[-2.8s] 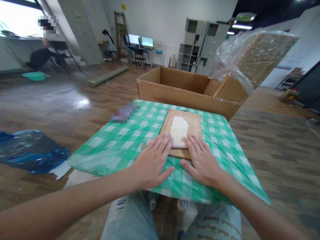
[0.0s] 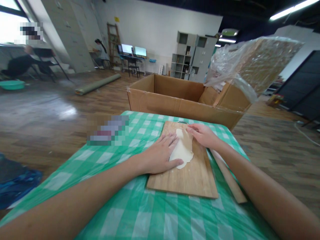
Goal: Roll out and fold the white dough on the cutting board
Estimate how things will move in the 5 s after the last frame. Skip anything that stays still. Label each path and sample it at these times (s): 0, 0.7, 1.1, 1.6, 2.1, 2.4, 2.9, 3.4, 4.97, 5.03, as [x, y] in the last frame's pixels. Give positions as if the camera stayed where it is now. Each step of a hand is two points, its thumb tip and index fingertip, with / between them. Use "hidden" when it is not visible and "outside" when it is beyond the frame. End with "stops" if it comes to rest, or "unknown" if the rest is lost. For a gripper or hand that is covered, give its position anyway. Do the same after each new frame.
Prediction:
wooden rolling pin: [223, 168] [231, 160] [208, 154] [175, 135] [179, 151] [187, 146] [186, 138] stops
left hand: [183, 162]/[180, 139] [180, 156]/[182, 143] [179, 155]/[181, 152] [178, 156]/[181, 159] [180, 149]/[175, 136] [179, 138]/[176, 133] [177, 128]/[176, 124] [177, 130]/[177, 126] [177, 130]/[174, 128] [176, 130]/[174, 127]
right hand: [189, 128]/[186, 128] [221, 147]/[226, 155] [198, 146]/[201, 149] [180, 136]/[183, 139] [193, 148]/[189, 138] [192, 139]/[187, 135] [190, 131]/[185, 128] [191, 133]/[187, 131] [187, 135]/[186, 131] [187, 136]/[186, 131]

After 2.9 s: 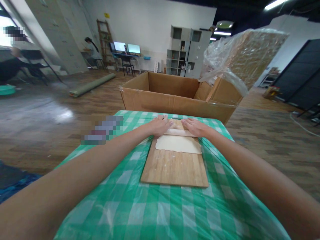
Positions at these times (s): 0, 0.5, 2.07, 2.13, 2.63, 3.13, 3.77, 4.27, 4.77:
wooden rolling pin: [178, 133] [177, 133] [177, 131] [177, 131] [177, 130] [176, 130] [176, 141] [177, 135] [177, 129]
left hand: [171, 124]/[171, 121] [172, 126]/[171, 122] [171, 126]/[169, 125] [170, 126]/[168, 124] [169, 125]/[168, 118] [168, 125]/[169, 119] [169, 140]/[165, 128] [170, 130]/[168, 124] [170, 122]/[170, 119]

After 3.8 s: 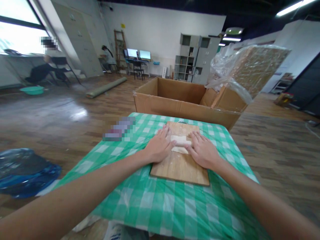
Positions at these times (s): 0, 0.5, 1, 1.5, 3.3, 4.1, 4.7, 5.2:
wooden rolling pin: [181, 142] [182, 139] [183, 135] [182, 137] [182, 134] [182, 150] [182, 142] [183, 136]
left hand: [175, 141]/[172, 131] [176, 132]/[174, 127] [176, 126]/[176, 122] [177, 130]/[174, 124] [179, 126]/[176, 120] [177, 159]/[173, 141] [179, 142]/[176, 134] [178, 130]/[177, 127]
right hand: [186, 145]/[189, 135] [190, 134]/[187, 129] [189, 127]/[186, 123] [188, 134]/[189, 128] unknown

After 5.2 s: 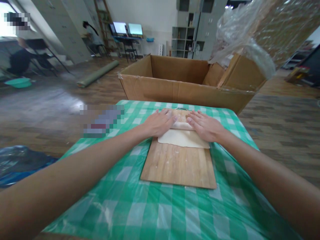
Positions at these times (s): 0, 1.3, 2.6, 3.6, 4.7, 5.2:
wooden rolling pin: [182, 126] [187, 148] [209, 115] [190, 139] [179, 127] [183, 146]
white dough sheet: [183, 138] [183, 138] [181, 138] [182, 147] [185, 145] [183, 145]
left hand: [176, 118]/[174, 115] [175, 171]/[173, 140] [156, 135]/[156, 128] [160, 120]/[160, 118] [176, 123]/[173, 115] [184, 157]/[173, 133]
right hand: [188, 122]/[186, 117] [189, 179]/[194, 144] [209, 132]/[214, 137] [202, 154]/[210, 159] [187, 118]/[185, 117] [196, 155]/[194, 135]

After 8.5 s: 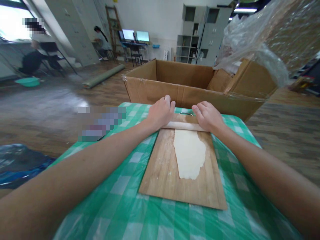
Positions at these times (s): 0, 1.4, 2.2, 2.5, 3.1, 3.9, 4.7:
wooden rolling pin: [184, 126] [185, 121] [185, 139] [185, 129] [184, 121] [186, 142] [182, 120]
white dough sheet: [190, 153] [188, 146] [185, 149] [188, 147] [188, 147] [188, 150] [188, 147]
left hand: [173, 102]/[171, 104] [178, 113]/[177, 111] [180, 144]/[177, 135] [183, 123]/[178, 114] [184, 109]/[177, 102] [184, 156]/[179, 134] [181, 110]/[179, 107]
right hand: [193, 108]/[193, 112] [188, 114]/[191, 118] [190, 157]/[192, 134] [191, 129]/[187, 123] [188, 113]/[185, 109] [192, 170]/[198, 139] [189, 115]/[186, 111]

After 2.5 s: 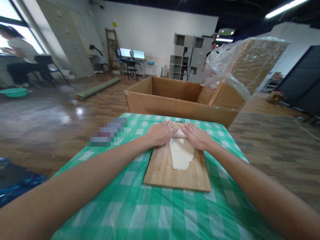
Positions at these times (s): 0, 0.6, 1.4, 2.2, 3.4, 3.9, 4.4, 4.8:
wooden rolling pin: [179, 135] [177, 129] [179, 144] [176, 128] [178, 143] [175, 133] [180, 143] [182, 152]
left hand: [177, 130]/[172, 122] [177, 119]/[171, 113] [178, 155]/[174, 138] [175, 119]/[174, 117] [177, 146]/[169, 137] [172, 126]/[168, 121] [181, 154]/[174, 140] [186, 182]/[177, 153]
right hand: [183, 134]/[180, 129] [180, 122]/[179, 118] [185, 165]/[189, 141] [182, 123]/[179, 120] [192, 151]/[190, 137] [181, 127]/[177, 124] [193, 152]/[189, 137] [202, 172]/[197, 149]

